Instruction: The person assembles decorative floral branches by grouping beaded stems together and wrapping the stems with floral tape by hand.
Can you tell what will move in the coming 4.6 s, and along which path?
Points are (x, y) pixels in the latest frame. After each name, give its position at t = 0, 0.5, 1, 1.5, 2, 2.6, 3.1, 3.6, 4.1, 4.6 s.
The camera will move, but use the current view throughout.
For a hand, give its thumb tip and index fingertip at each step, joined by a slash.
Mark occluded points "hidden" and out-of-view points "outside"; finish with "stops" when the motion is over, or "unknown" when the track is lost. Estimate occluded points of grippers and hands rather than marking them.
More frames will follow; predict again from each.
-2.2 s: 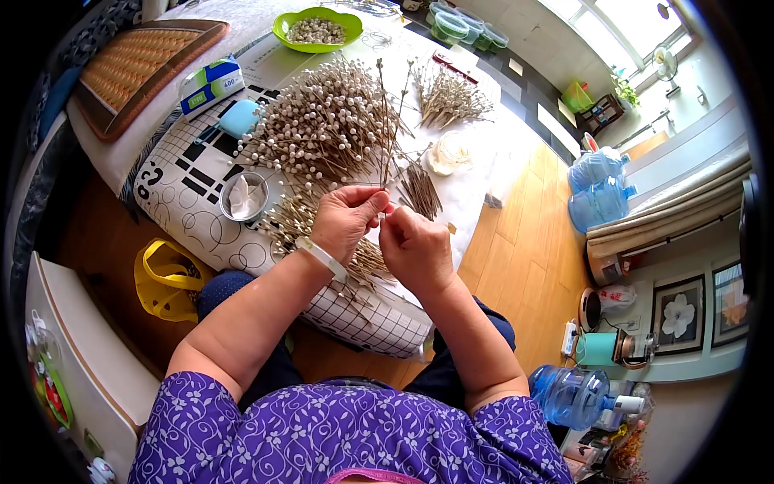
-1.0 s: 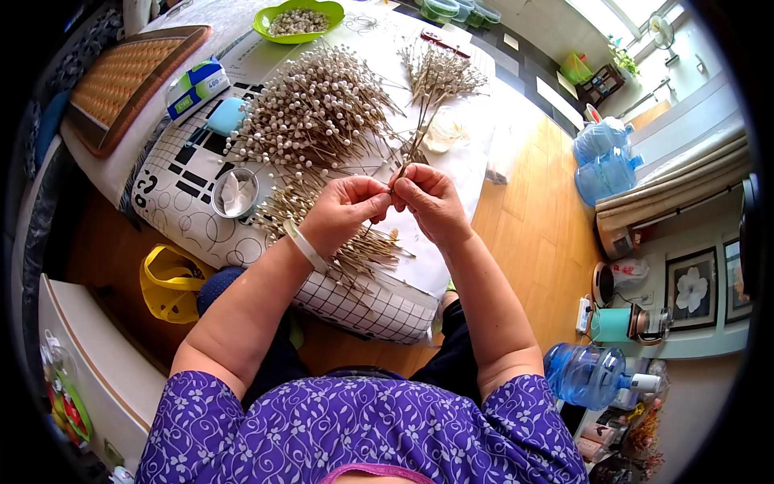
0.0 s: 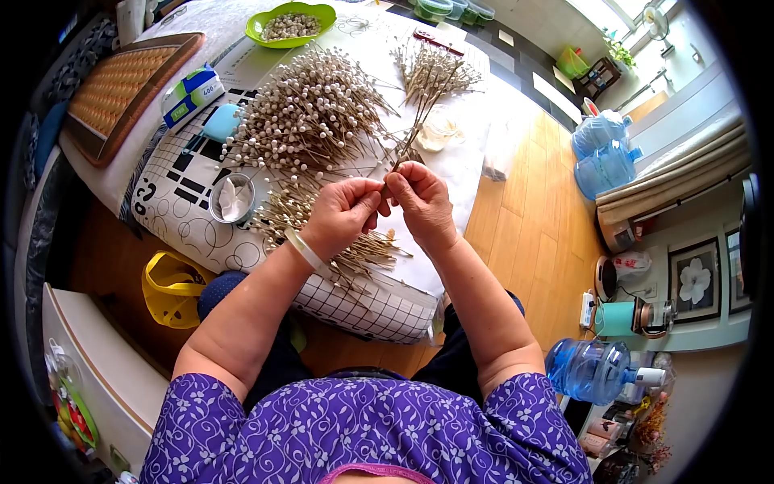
bunch of white beaded stems: (415, 129) (413, 137) (411, 134) (409, 135) (418, 166) (426, 175) (414, 161) (429, 194) (468, 219) (472, 209)
strip of brown floral tape: hidden hidden hidden hidden hidden hidden hidden (471, 293) (473, 290) (440, 270)
left hand: (381, 197)/(391, 194) (377, 192)/(375, 190) (378, 188)/(381, 204) (376, 188)/(381, 204) (386, 214)/(389, 227) (399, 227)/(400, 239) (397, 222)/(396, 237) (400, 244)/(404, 260) (426, 271)/(425, 291) (427, 268)/(428, 286)
right hand: (390, 178)/(391, 180) (383, 177)/(385, 185) (386, 180)/(385, 185) (389, 178)/(383, 186) (494, 223)/(486, 238) (462, 280)/(467, 277) (431, 290)/(431, 289) (475, 277)/(467, 275) (476, 263)/(475, 253) (448, 257)/(458, 223)

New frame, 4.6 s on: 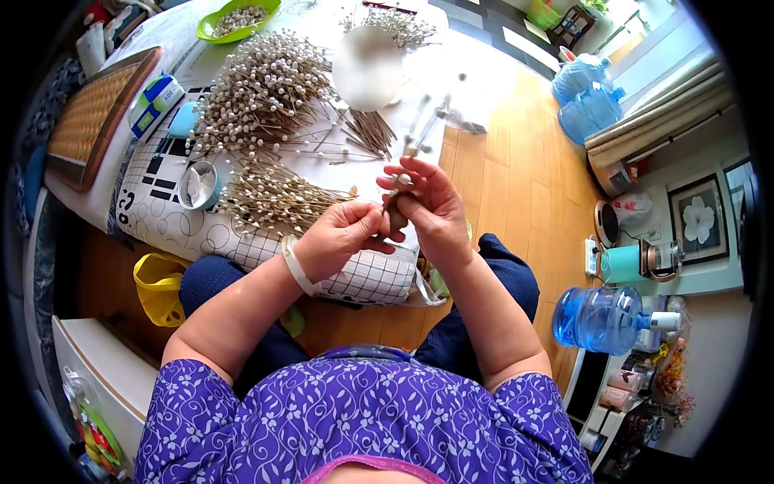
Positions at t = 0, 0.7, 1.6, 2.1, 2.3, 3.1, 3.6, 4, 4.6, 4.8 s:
bunch of white beaded stems: (417, 143) (384, 132) (389, 127) (402, 139) (436, 174) (427, 154) (401, 133) (392, 121) (406, 129) (406, 127)
strip of brown floral tape: (395, 213) (402, 196) (393, 207) (390, 213) (403, 248) (373, 194) (357, 180) (355, 180) (363, 177) (363, 175)
left hand: (379, 213)/(385, 232) (365, 192)/(376, 210) (360, 190)/(369, 207) (371, 200)/(378, 215) (395, 230)/(402, 248) (367, 203)/(370, 217) (357, 187)/(362, 203) (357, 181)/(362, 184) (357, 185)/(362, 175) (358, 185)/(364, 173)
right hand: (403, 198)/(407, 160) (426, 175)/(423, 164) (405, 200)/(394, 184) (392, 212)/(387, 199) (412, 251)/(414, 249) (380, 194)/(380, 175) (370, 183)/(372, 163) (369, 181)/(377, 161) (376, 179)/(383, 156) (380, 175)/(388, 153)

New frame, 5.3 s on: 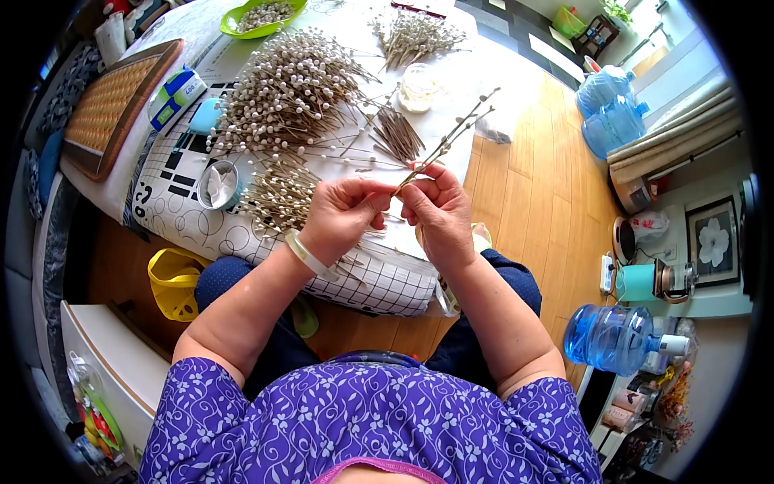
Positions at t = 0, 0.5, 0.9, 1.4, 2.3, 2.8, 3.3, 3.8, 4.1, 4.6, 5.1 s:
bunch of white beaded stems: (443, 145) (440, 148) (431, 140) (426, 139) (427, 142) (429, 140) (433, 142) (435, 142) (424, 134) (420, 136) (413, 127)
left hand: (386, 198)/(395, 190) (378, 196)/(388, 188) (388, 199)/(389, 190) (391, 204)/(393, 209) stops
right hand: (410, 188)/(414, 168) (399, 192)/(394, 195) stops

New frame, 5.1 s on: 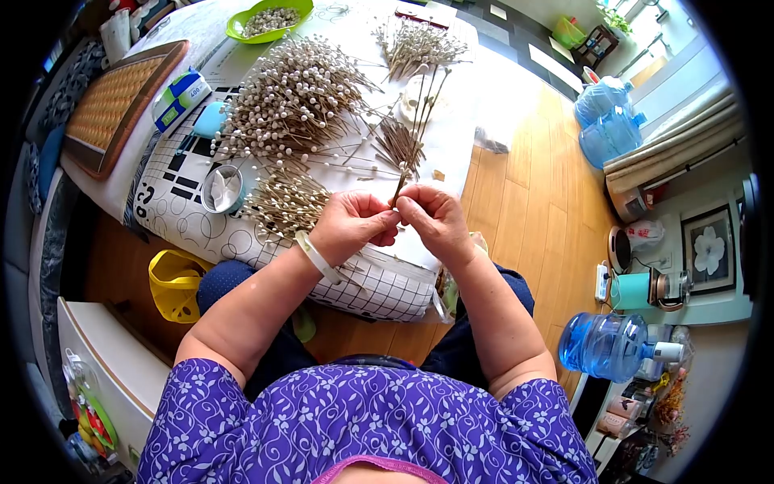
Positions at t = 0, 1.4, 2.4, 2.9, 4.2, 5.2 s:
bunch of white beaded stems: (416, 139) (385, 138) (374, 136) (384, 137) (386, 126) (422, 136)
strip of brown floral tape: hidden hidden hidden hidden (379, 207) (408, 239)
left hand: (396, 213)/(394, 221) (385, 200)/(390, 198) (388, 194)/(389, 196) (384, 202)/(379, 206) (376, 188)/(376, 191) (387, 214)/(393, 219)
right hand: (398, 203)/(395, 208) (383, 212)/(389, 216) (388, 212)/(386, 213) (376, 216)/(373, 222) (392, 215)/(393, 217) (402, 189)/(392, 203)

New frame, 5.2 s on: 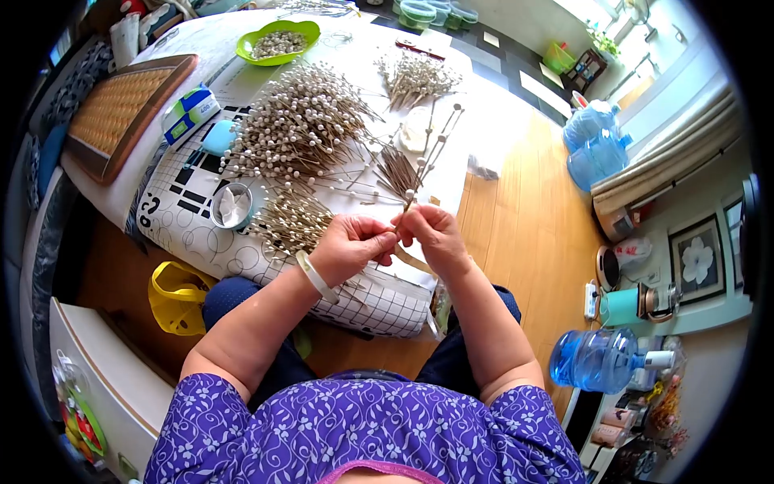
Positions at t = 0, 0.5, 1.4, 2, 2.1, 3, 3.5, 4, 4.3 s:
bunch of white beaded stems: (424, 166) (462, 204) (446, 192) (432, 183) (434, 186) (474, 246) (496, 301) (491, 292) (492, 291)
small sprig of white beaded stems: hidden hidden hidden (374, 123) (379, 122) (405, 177) (409, 191) (412, 192) (407, 186)
left hand: (392, 235)/(397, 240) (407, 281)/(412, 281) (402, 271)/(407, 272) (390, 272)/(396, 272) (391, 272)/(398, 271) (406, 311)/(412, 309) (422, 343)/(425, 339) (420, 334)/(421, 331) (421, 334)/(423, 331)
right hand: (405, 212)/(396, 225) (425, 175)/(422, 176) (366, 171)/(375, 177) (381, 148)/(393, 150) (388, 145)/(400, 143) (419, 201)/(418, 197) (392, 224)/(394, 221) (359, 228)/(367, 226) (380, 235)/(384, 232)

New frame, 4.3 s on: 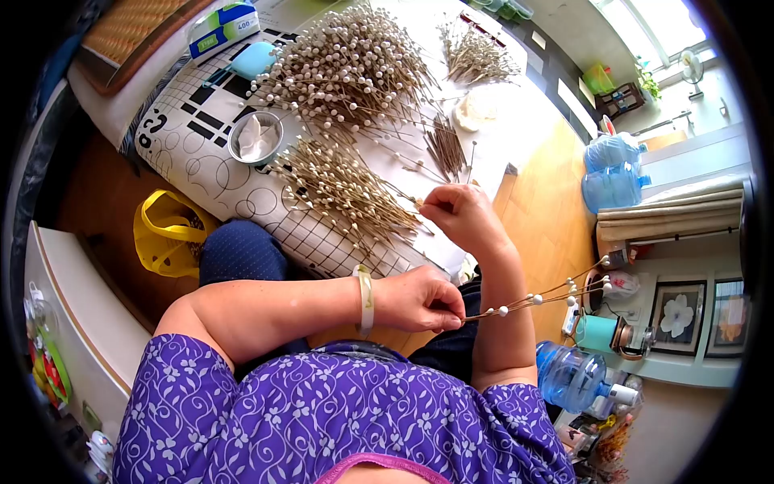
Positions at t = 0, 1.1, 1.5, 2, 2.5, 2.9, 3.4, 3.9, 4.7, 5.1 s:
bunch of white beaded stems: (535, 299) (533, 302) (532, 300) (523, 252) (526, 243) (527, 260) (525, 252) (526, 248) (523, 237) (523, 247)
small sprig of white beaded stems: (470, 167) (471, 190) (469, 190) (524, 186) (483, 169) (500, 184) (493, 186) (496, 190) (495, 186) (502, 190)
left hand: (455, 327)/(455, 324) (455, 330)/(455, 325) (456, 325)/(455, 321) (455, 281)/(460, 275) (458, 262)/(459, 261) stops
right hand: (427, 210)/(433, 208) (467, 217)/(467, 229) (462, 219)/(467, 226) (503, 217)/(501, 218) (460, 231)/(460, 225) (487, 207)/(479, 200) (486, 205)/(490, 204) (494, 205)/(495, 200) (484, 202)/(486, 184) (496, 198)/(487, 195)

